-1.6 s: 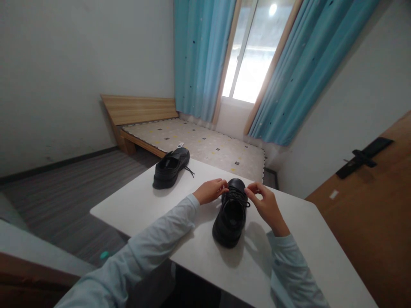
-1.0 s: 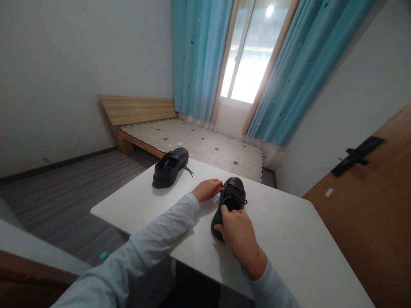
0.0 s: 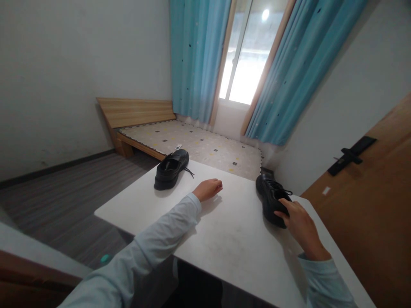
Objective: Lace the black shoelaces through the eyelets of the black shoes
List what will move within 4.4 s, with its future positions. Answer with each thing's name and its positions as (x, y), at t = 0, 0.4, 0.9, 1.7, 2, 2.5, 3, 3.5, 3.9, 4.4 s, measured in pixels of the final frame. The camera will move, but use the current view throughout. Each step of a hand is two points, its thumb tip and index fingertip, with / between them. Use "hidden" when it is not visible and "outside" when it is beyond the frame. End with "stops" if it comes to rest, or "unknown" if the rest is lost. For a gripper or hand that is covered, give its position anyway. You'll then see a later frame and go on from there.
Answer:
black shoe with laces: (272, 199) (298, 211) (302, 213) (305, 216) stops
black shoe without laces: (171, 169) (171, 169) (171, 169) (171, 169) (171, 169) (172, 166) (172, 167) (204, 173) (227, 195) (231, 201)
left hand: (221, 188)/(220, 190) (221, 189)/(220, 190) (219, 189)/(219, 191) (208, 176)/(208, 174) (193, 170)/(193, 163) (176, 179)/(174, 169) (173, 175)/(176, 171) (206, 183)/(209, 181) (232, 206)/(233, 208) (244, 216)/(244, 208)
right hand: (278, 209)/(277, 203) (300, 217)/(301, 210) (302, 220)/(305, 219) (231, 199)/(230, 198) (228, 204)/(226, 202) (229, 206)/(226, 206) (230, 206)/(227, 208) (234, 201)/(232, 202) (242, 195)/(241, 190) (242, 195)/(243, 186)

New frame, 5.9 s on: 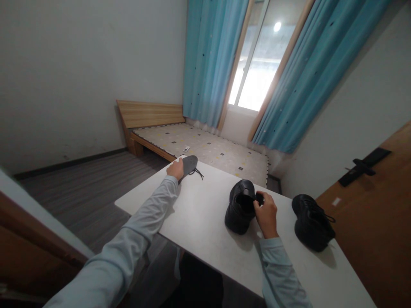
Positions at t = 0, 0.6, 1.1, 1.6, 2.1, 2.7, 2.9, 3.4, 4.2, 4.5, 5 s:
gray insole: (184, 169) (221, 184) (227, 201) stops
black shoelace: (196, 172) (196, 172) (196, 172) (196, 172) (191, 168) (206, 172) (213, 175) (215, 181) stops
left hand: (183, 172)/(182, 162) (216, 180)/(217, 169) (225, 197)/(223, 191) (213, 178)/(213, 177) (199, 171)/(201, 172) (211, 181)/(212, 181) (215, 186)/(219, 184) (221, 188)/(225, 187) (239, 196)/(239, 198) (236, 183)/(237, 184) (230, 183)/(230, 176)
right hand: (257, 200)/(256, 193) (262, 202)/(259, 194) (266, 203)/(261, 196) (266, 204)/(262, 196) (266, 204)/(262, 197) (266, 203)/(262, 196) stops

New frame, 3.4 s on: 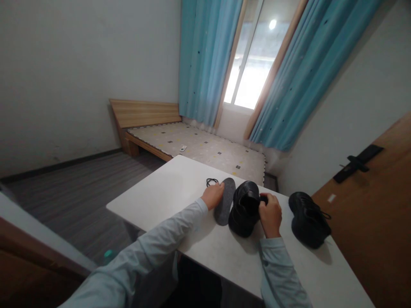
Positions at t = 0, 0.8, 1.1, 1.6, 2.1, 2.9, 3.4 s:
black shoe without laces: (245, 209) (244, 209) (243, 209) (244, 209) (244, 209) (251, 215) hidden
gray insole: (225, 202) (225, 202) (225, 202) (223, 201) (227, 198) (237, 208) (233, 240)
left hand: (219, 190)/(222, 188) (237, 198)/(237, 200) (233, 185)/(234, 186) (228, 184)/(227, 177) (232, 174)/(235, 170) (242, 170)/(247, 171) (246, 196)/(250, 195)
right hand: (264, 202)/(260, 196) (263, 202)/(258, 195) (263, 202)/(258, 195) (263, 202)/(258, 195) (262, 202)/(257, 194) (254, 197)/(253, 193) (254, 199)/(250, 194)

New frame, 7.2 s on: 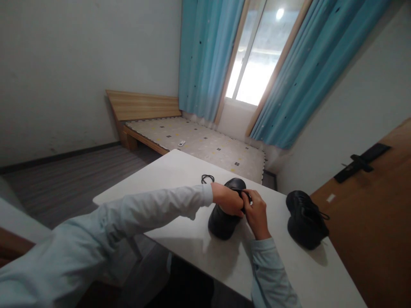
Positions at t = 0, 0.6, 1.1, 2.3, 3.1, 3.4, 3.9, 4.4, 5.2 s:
left hand: (243, 220)/(234, 215) (229, 234)/(232, 218) (229, 236)/(226, 219) (207, 199)/(204, 194) (222, 178)/(220, 178) (228, 182)/(224, 182) (229, 187)/(228, 186) (226, 181)/(226, 182) (225, 188)/(226, 189)
right hand: (244, 193)/(240, 193) (244, 192)/(241, 191) (243, 192)/(240, 192) (243, 192)/(239, 190) (240, 195)/(238, 183) (240, 195)/(237, 182) (240, 201)/(234, 182) (240, 203)/(231, 192) (236, 195)/(234, 189)

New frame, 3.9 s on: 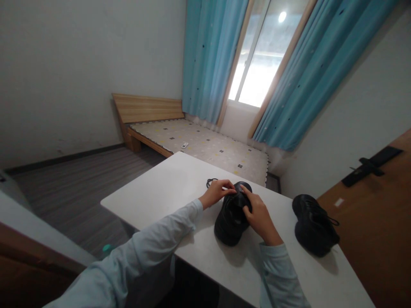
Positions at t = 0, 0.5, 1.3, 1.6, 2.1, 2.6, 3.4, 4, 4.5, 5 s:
black shoelace: (211, 185) (211, 184) (211, 183) (210, 183) (211, 184) (211, 185) (219, 190) stops
left hand: (235, 192)/(234, 190) (232, 185)/(232, 186) (231, 192)/(232, 193) (232, 192)/(233, 193) (233, 192)/(237, 192) (234, 191)/(238, 191) (241, 199)/(241, 190) (235, 197)/(243, 188) (241, 194)/(245, 193) (251, 180)/(251, 185)
right hand: (247, 206)/(240, 186) (247, 208)/(238, 196) (242, 200)/(241, 194) (240, 198)/(238, 194) (241, 198)/(239, 196) (240, 197)/(239, 197) (243, 196)/(241, 195) (249, 188)/(246, 188) (246, 188)/(244, 188) (253, 194)/(256, 190)

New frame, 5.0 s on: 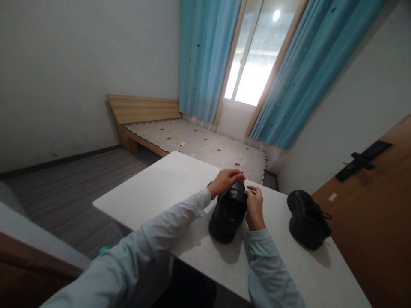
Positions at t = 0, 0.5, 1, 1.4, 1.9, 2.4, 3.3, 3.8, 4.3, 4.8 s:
black shoelace: (211, 184) (211, 184) (211, 184) (211, 184) (211, 184) (211, 184) (216, 190) (213, 190) (210, 184) (209, 184)
left hand: (244, 177)/(244, 182) (246, 190)/(247, 191) (245, 194)/(244, 196) (247, 194)/(250, 190) (246, 193)/(250, 189) (235, 176)/(237, 175) (207, 199)/(208, 198) (225, 178)/(223, 179) (248, 188)/(246, 188) (245, 188)/(244, 189)
right hand: (247, 191)/(249, 187) (253, 197)/(253, 192) (252, 198)/(254, 193) (251, 193)/(252, 195) (246, 194)/(247, 200) (247, 194)/(249, 200) (250, 194)/(251, 199) (250, 191)/(252, 197) (249, 192)/(251, 198) (248, 194)/(251, 199)

